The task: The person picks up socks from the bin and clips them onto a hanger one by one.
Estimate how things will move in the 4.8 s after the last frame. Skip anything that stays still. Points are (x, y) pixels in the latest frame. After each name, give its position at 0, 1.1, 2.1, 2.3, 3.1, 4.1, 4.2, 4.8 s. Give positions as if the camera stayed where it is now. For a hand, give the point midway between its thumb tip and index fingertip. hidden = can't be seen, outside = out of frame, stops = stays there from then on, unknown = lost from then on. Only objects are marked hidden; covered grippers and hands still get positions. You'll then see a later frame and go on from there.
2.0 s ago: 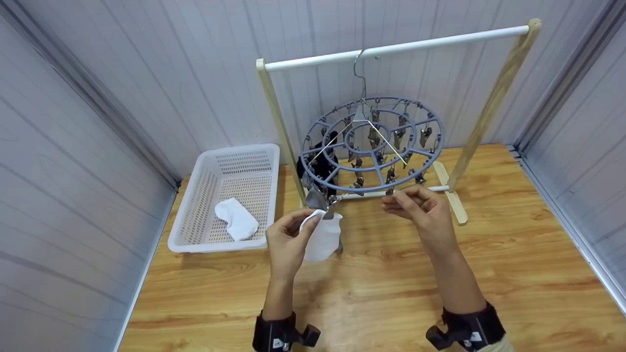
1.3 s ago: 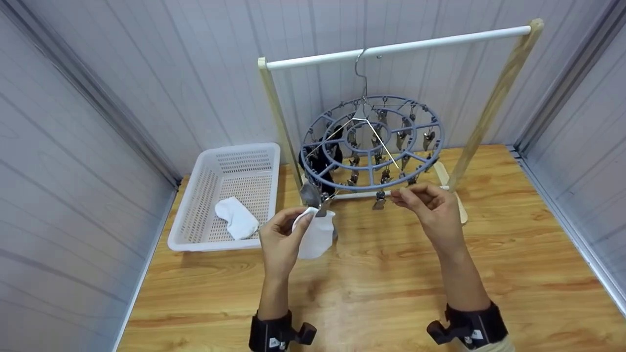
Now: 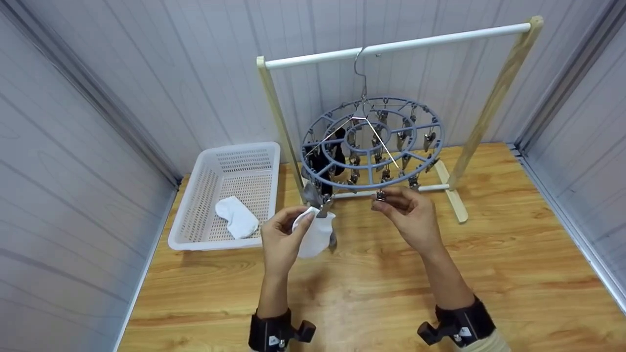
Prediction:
white sock: (315, 235) (346, 220) stops
left hand: (307, 210) (308, 210) (302, 207) (302, 207) (295, 206) (291, 205) (290, 205) (280, 205)

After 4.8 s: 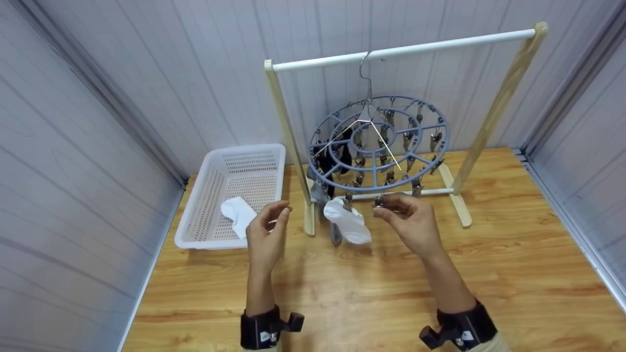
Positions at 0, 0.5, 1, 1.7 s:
left hand: (284, 205) (275, 206) (259, 192) (245, 190)

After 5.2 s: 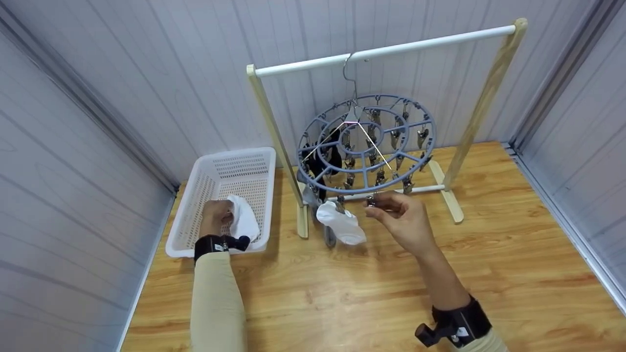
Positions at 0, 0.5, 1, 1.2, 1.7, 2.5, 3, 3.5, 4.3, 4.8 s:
white sock: (244, 217) (243, 217) (243, 217) (243, 217) (242, 215) (242, 202) (242, 191) (250, 191) (270, 212) (291, 230)
left hand: (226, 204) (225, 209) (224, 205) (229, 201) (228, 195) (226, 184) (227, 171) (233, 166) (257, 189) (281, 207)

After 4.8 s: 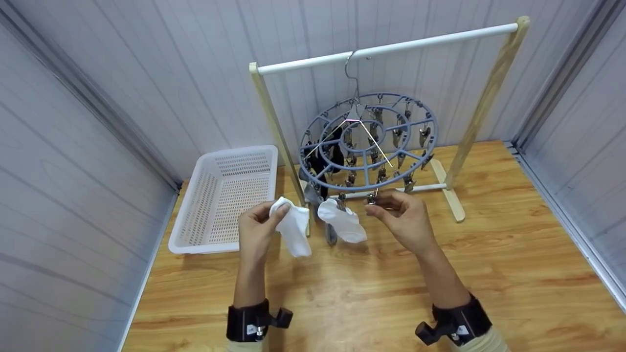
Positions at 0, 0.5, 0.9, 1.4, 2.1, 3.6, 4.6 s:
white sock: (292, 227) (320, 230) (325, 231) (330, 233) (343, 236) (348, 239) (362, 231)
left hand: (283, 204) (306, 209) (313, 211) (318, 212) (331, 215) (338, 217) (320, 211)
right hand: (366, 203) (368, 202) (365, 204) (363, 206) (365, 211) (355, 214) (356, 205)

